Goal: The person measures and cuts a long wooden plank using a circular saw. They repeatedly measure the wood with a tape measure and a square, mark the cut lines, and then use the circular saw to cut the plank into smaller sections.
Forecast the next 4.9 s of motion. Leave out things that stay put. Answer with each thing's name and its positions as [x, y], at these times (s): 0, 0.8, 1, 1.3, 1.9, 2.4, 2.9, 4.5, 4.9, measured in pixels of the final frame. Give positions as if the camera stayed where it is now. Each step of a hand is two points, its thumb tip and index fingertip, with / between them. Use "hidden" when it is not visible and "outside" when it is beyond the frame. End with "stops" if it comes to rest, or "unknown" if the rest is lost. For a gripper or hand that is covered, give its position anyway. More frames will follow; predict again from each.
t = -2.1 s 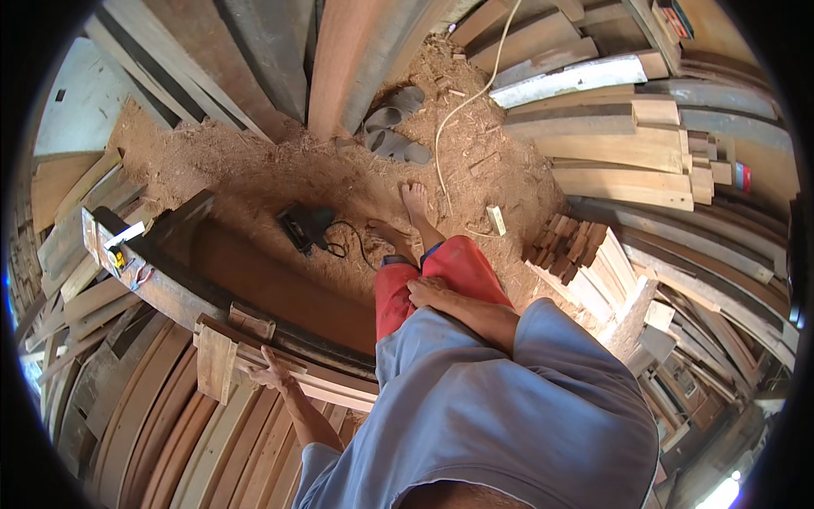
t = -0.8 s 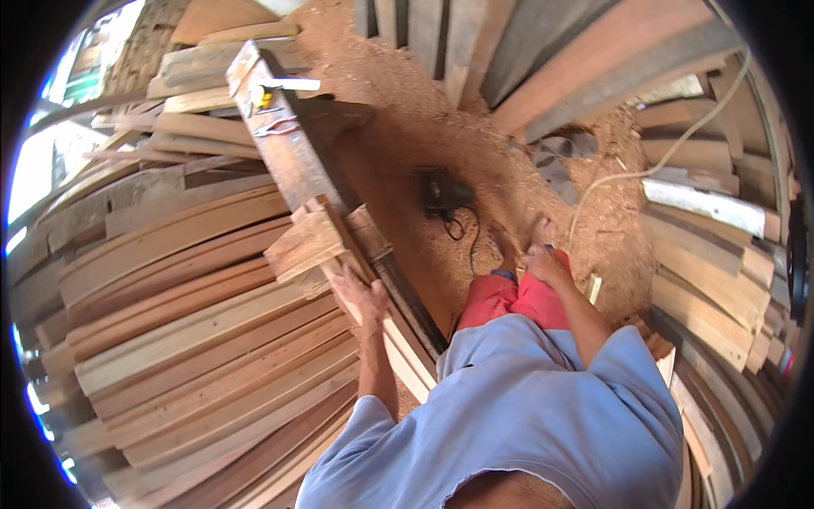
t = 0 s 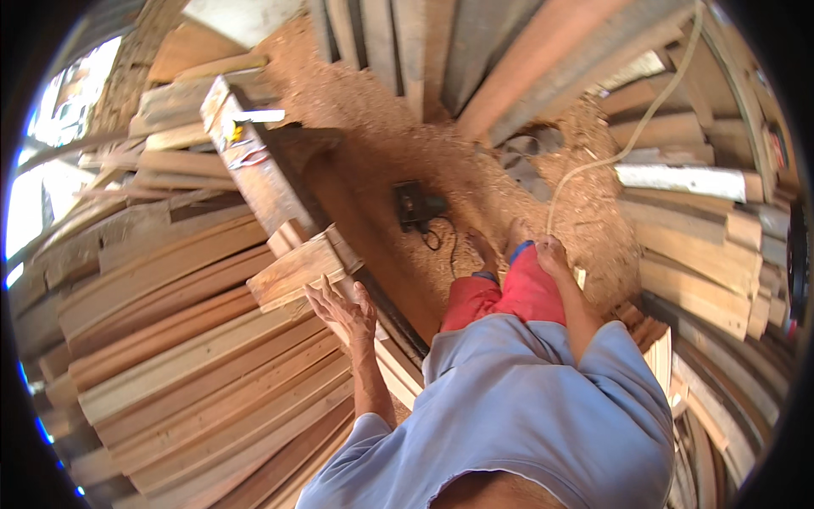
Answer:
white power strip: [580, 279] [580, 279] [580, 279] [580, 279] [580, 279] [580, 279] [580, 279] [566, 281] [563, 287]
black power cord with white plug: [445, 241] [445, 241] [445, 241] [445, 241] [445, 241] [516, 360] [499, 304] [517, 308] [526, 306]
left hand: [359, 284]/[325, 276] [438, 269]/[436, 261] [447, 281]/[444, 277] [480, 327]/[480, 307] [504, 318]/[505, 296] [516, 305]/[521, 294] [565, 317]/[553, 310] [562, 272]/[567, 268] [563, 286]/[555, 275]
right hand: [538, 244]/[538, 243] [504, 312]/[502, 315] [505, 312]/[501, 314] [524, 328]/[521, 328] [533, 338]/[534, 339] [541, 328]/[537, 328] [521, 324]/[518, 318] [555, 372]/[558, 364] [571, 354]/[580, 341]

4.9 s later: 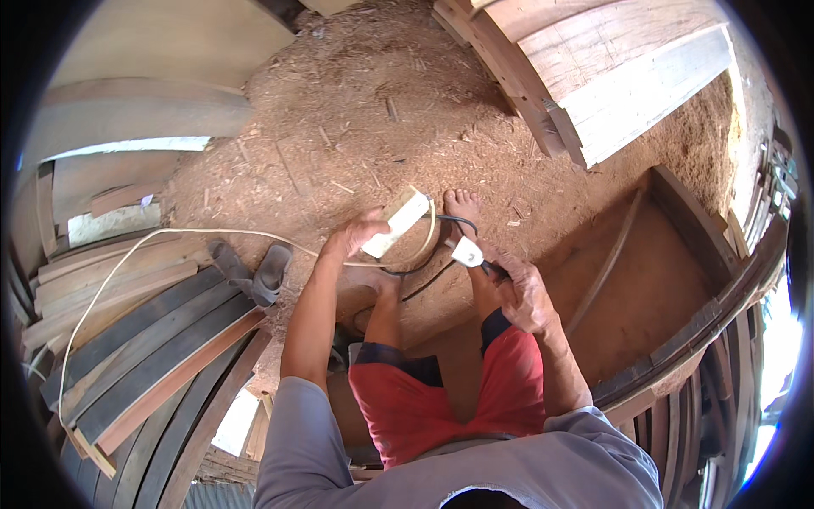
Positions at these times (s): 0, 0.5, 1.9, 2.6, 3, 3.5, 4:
white power strip: [396, 223] [396, 244] [408, 270] [374, 122] [374, 122] [374, 122] hidden
black power cord with white plug: [452, 238] [453, 242] [426, 304] [386, 425] stops
left hand: [391, 227]/[387, 215] [384, 247]/[407, 238] [382, 280]/[400, 245] [404, 403]/[390, 399] [392, 471]/[401, 467] [416, 451]/[425, 446] [414, 446]/[423, 443]
right hand: [505, 282]/[486, 247] [468, 306]/[475, 251] [430, 318]/[432, 292] [497, 146]/[496, 128] [358, 260]/[363, 250] [303, 375]/[304, 363] [303, 403]/[301, 391]

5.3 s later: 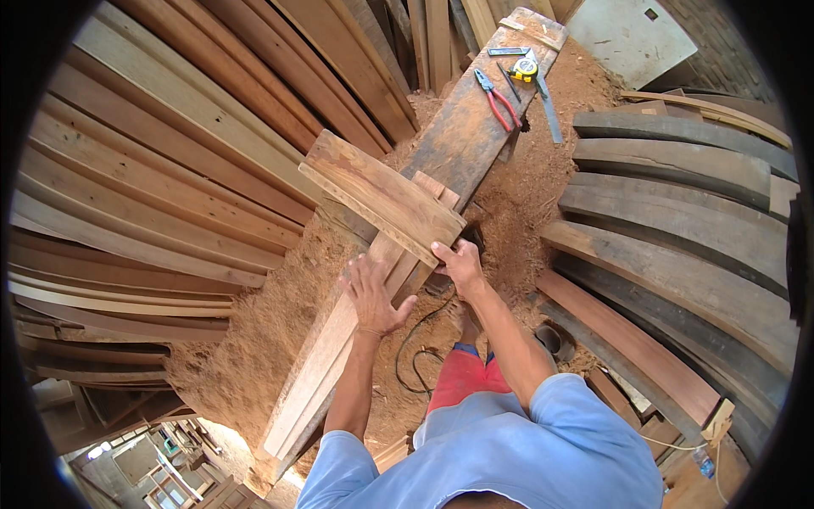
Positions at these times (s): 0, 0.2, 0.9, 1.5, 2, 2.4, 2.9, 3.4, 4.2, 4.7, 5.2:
green circular saw: [471, 239] [471, 239] [471, 239] [471, 239] [471, 239] [479, 248] [490, 259] [503, 273] [562, 289] [483, 233] [476, 229]
left hand: [409, 296]/[378, 261] [420, 295]/[412, 261] [425, 289]/[411, 257] [418, 293]/[390, 252] [415, 297]/[388, 257] [428, 296]/[399, 253] [421, 274]/[400, 252] [426, 295]/[395, 254] [420, 289]/[391, 249] [425, 284]/[394, 244] [423, 288]/[380, 264]
right hand: [434, 244]/[433, 240] [431, 240]/[430, 236] [435, 238]/[434, 232] [497, 239]/[494, 238] [469, 308]/[473, 310] [453, 304]/[457, 299] [468, 289]/[469, 283] [494, 283]/[494, 276] [558, 304]/[562, 295] [483, 278]/[489, 259] [476, 269]/[482, 256]

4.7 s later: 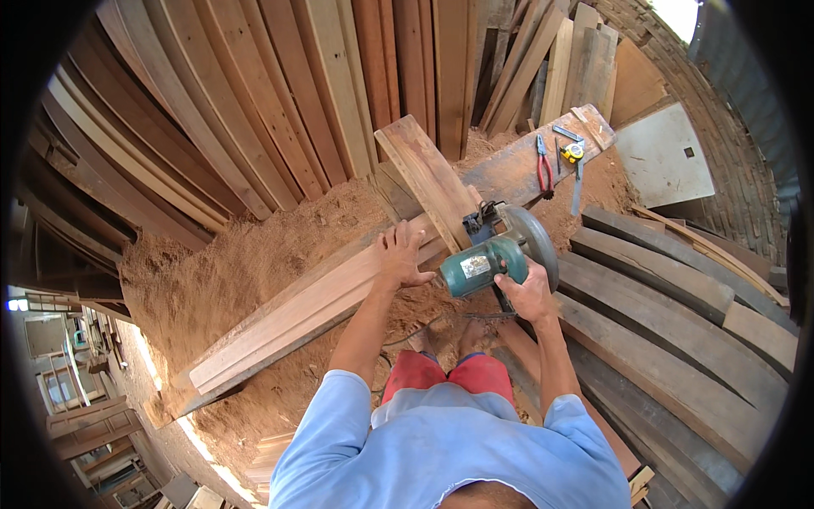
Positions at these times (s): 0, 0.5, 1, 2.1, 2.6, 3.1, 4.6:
left hand: [430, 277]/[420, 233] [430, 278]/[406, 241] [444, 414]/[444, 415] [428, 283]/[400, 237] [427, 282]/[403, 236] stops
right hand: [499, 278]/[505, 268] [491, 272]/[498, 266] [494, 260]/[497, 253] [499, 275]/[504, 269] [505, 275]/[508, 267] [504, 277]/[504, 265] [496, 291]/[502, 284]

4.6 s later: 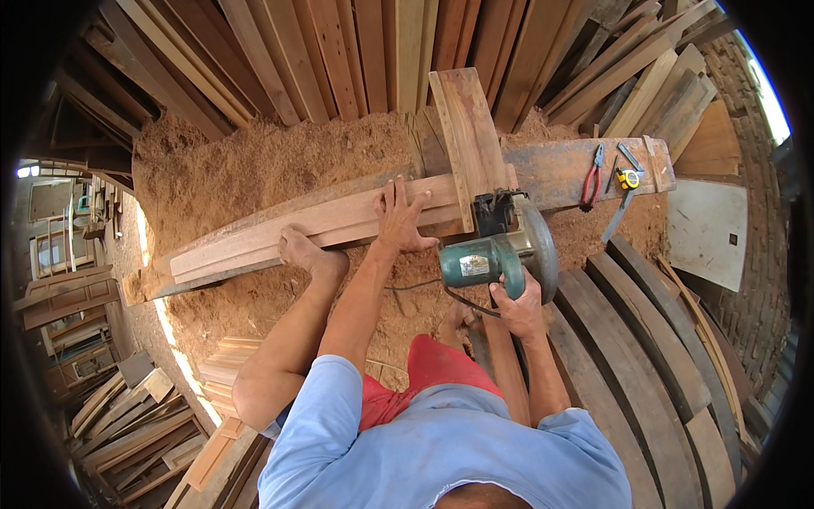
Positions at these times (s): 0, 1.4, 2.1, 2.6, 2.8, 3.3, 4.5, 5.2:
green circular saw: [502, 251] [497, 241] [494, 233] [495, 228] [493, 225] [491, 219] [485, 203] [486, 200]
left hand: [431, 242]/[426, 193] [433, 241]/[428, 194] [434, 239]/[427, 194] [423, 233]/[429, 194] [419, 226]/[427, 195] [428, 232]/[429, 194] [433, 244]/[431, 192] [434, 244]/[428, 191]
right hand: [494, 285]/[503, 280] [487, 275]/[495, 270] [486, 266]/[495, 263] [486, 262]/[493, 257] [485, 260]/[493, 254] [484, 253]/[492, 248] [481, 233]/[488, 227] [481, 231]/[487, 225]

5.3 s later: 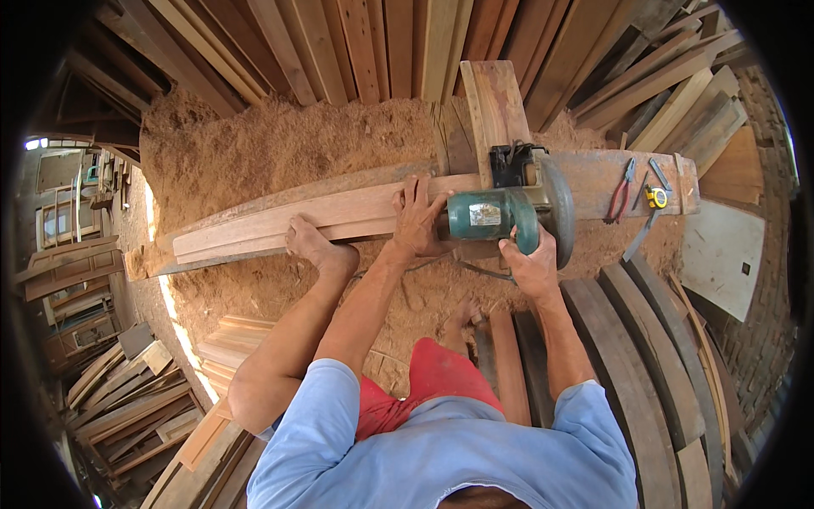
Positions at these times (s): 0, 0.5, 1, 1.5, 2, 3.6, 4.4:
green circular saw: [513, 207] [512, 198] [511, 191] [512, 174] [512, 161] [545, 288] [537, 274]
left hand: [450, 246]/[450, 190] [448, 243]/[442, 192] [449, 246]/[443, 188] [445, 245]/[440, 192] [439, 242]/[439, 190] [419, 239]/[436, 178] [423, 247]/[437, 184]
right hand: [505, 241]/[512, 234] [504, 231]/[510, 225] [502, 224]/[507, 216] [499, 204]/[502, 192] [486, 182]/[493, 169] [533, 292]/[537, 285] [517, 277]/[518, 279]

